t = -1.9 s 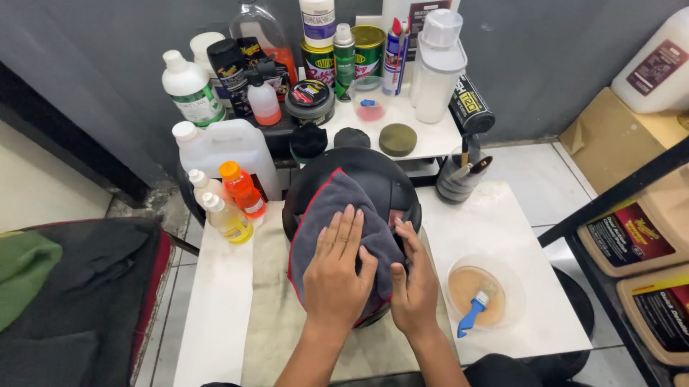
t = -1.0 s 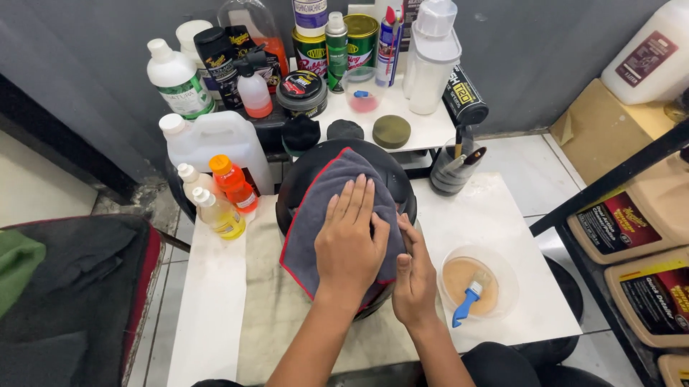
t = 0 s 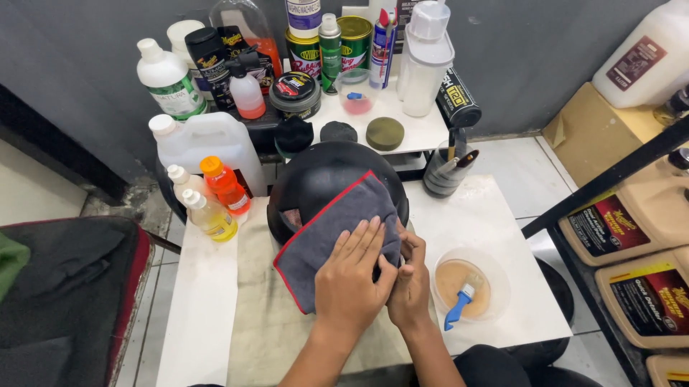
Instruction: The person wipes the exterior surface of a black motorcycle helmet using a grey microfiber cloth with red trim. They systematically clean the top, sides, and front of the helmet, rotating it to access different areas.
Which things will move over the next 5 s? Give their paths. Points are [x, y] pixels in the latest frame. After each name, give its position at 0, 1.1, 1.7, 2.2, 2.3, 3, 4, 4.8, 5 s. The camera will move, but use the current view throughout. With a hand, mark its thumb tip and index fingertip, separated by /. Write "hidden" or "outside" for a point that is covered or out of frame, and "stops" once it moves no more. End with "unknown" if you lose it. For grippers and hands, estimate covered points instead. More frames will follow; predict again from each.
left hand: [381, 256]/[382, 225] [338, 224]/[336, 190] [373, 217]/[372, 188] [359, 219]/[362, 189] [359, 217]/[360, 187] [375, 239]/[385, 205] [283, 173]/[303, 163] stops
right hand: [410, 268]/[394, 237] [408, 266]/[393, 229] [412, 264]/[397, 224] [404, 262]/[397, 227] [402, 262]/[396, 228] [406, 252]/[410, 216] [320, 215]/[312, 187] [348, 235]/[356, 202] [314, 274]/[309, 242]

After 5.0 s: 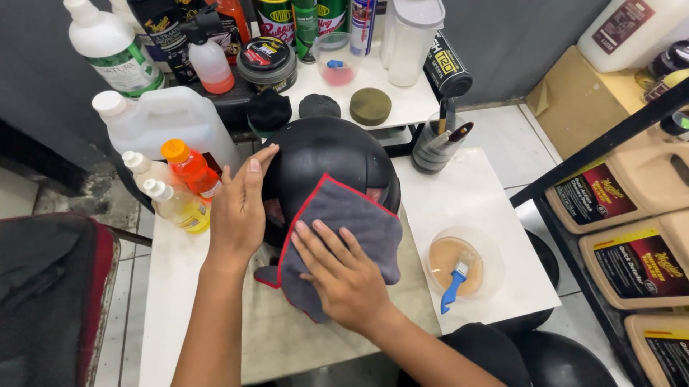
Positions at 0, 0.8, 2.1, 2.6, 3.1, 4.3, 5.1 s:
grey microfiber cloth with red trim: [336, 242] [348, 229] [352, 238] [354, 250] [352, 238] [357, 237] [361, 247]
right hand: [300, 272]/[292, 237] [332, 240]/[323, 206] [338, 243]/[350, 200] [351, 249]/[389, 209] [364, 221]/[388, 183] [392, 204]/[409, 175] [398, 216]/[410, 196]

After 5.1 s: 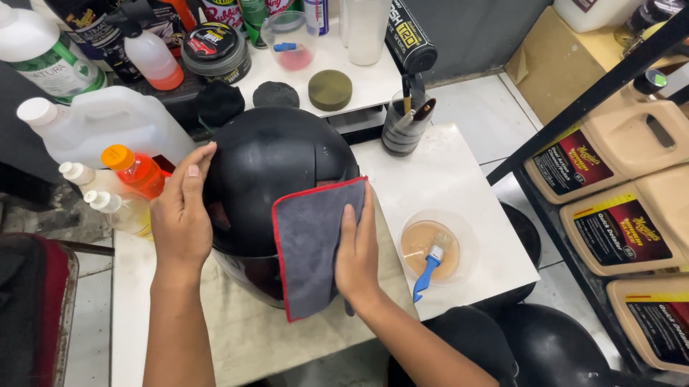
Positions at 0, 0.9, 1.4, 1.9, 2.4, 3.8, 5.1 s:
grey microfiber cloth with red trim: [318, 244] [316, 254] [315, 258] [300, 252] [286, 233] [261, 251] [247, 229]
black motorcycle helmet: [281, 198] [279, 196] [276, 196] [278, 194] [268, 192] [254, 204] [252, 215]
left hand: [190, 166]/[213, 144] [187, 168]/[211, 146] [188, 167]/[210, 145] [186, 166]/[210, 143] [175, 165]/[207, 141] [158, 170]/[197, 142] [220, 235]/[195, 212]
right hand: [351, 208]/[368, 184] [322, 244]/[354, 196] [331, 239]/[364, 203] [265, 276]/[282, 217] [251, 250]/[246, 205] [218, 281]/[213, 237] [285, 248]/[286, 211]

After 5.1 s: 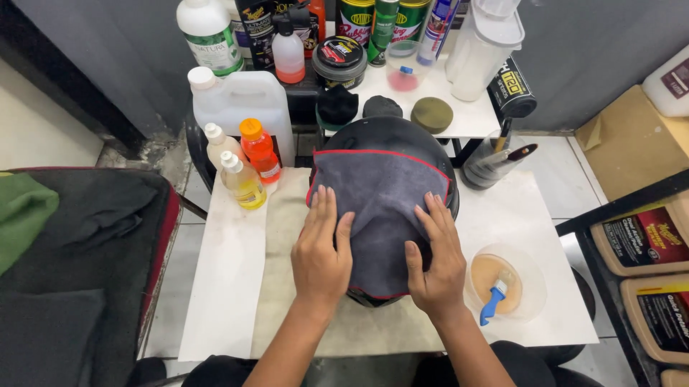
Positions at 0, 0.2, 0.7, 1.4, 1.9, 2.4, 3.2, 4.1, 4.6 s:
left hand: [350, 215]/[333, 190] [381, 229]/[355, 191] [361, 213]/[313, 182] [355, 217]/[312, 187] [349, 198]/[312, 172] [369, 218]/[331, 181] [346, 206]/[312, 175] [362, 229]/[320, 204] [351, 211]/[313, 181]
right hand: [409, 240]/[415, 208] [401, 249]/[411, 219] [395, 253]/[399, 230] stops

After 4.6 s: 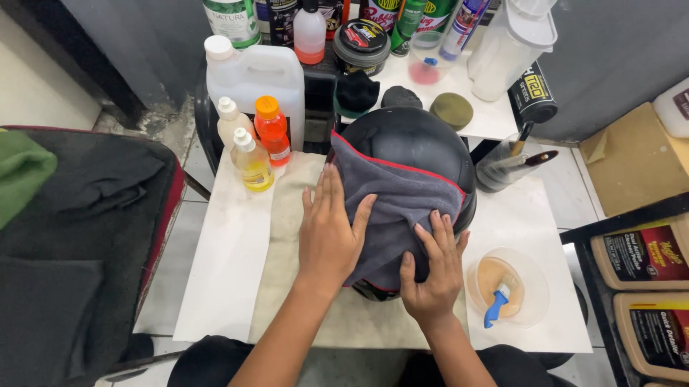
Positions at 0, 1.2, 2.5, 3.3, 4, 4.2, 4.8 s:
grey microfiber cloth with red trim: [393, 210] [371, 208] [411, 233] [435, 247] [430, 264] [438, 249] [435, 265]
black motorcycle helmet: [401, 197] [398, 193] [405, 193] [411, 190] stops
left hand: [372, 202]/[334, 168] [307, 187]/[296, 144] [355, 195]/[331, 164] [368, 199]/[335, 166] [369, 202]/[334, 164] stops
right hand: [411, 251]/[419, 229] [322, 208]/[321, 173] [401, 237]/[411, 204] [441, 242]/[479, 211] [439, 258]/[480, 234] [458, 239]/[490, 209] [448, 257]/[480, 230]

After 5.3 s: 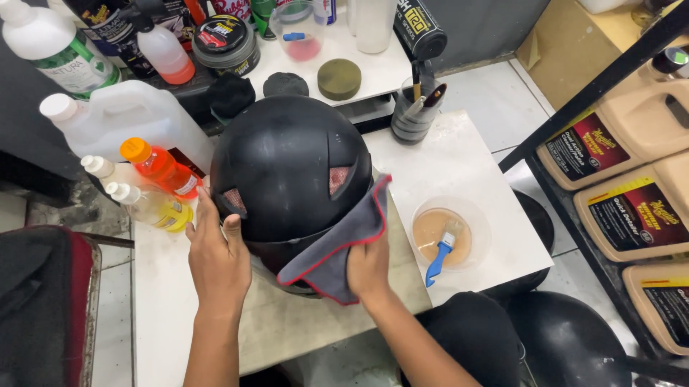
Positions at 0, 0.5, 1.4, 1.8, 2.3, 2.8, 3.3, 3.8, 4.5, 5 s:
grey microfiber cloth with red trim: [342, 242] [348, 216] [342, 244] [347, 223] [338, 250] [336, 251] [329, 240] [323, 242] [306, 237] [305, 241]
black motorcycle helmet: [291, 186] [288, 189] [287, 190] [286, 190] [285, 193] [282, 194] [282, 192] [277, 196] [274, 198] [272, 200]
left hand: [233, 214]/[201, 188] [232, 216]/[201, 189] [230, 216]/[199, 190] [232, 215]/[199, 189] [229, 217]/[196, 190] [229, 217]/[196, 189] [228, 218]/[201, 192] [229, 215]/[203, 191] [225, 217]/[202, 192] [217, 222]/[203, 192]
right hand: [360, 224]/[363, 201] [366, 188]/[369, 168] [349, 224]/[354, 206] [353, 202]/[359, 186] [334, 246]/[341, 231] [323, 255]/[331, 240] [311, 252]/[319, 238] [297, 244]/[307, 230] [280, 246]/[291, 219] [281, 232]/[307, 206]

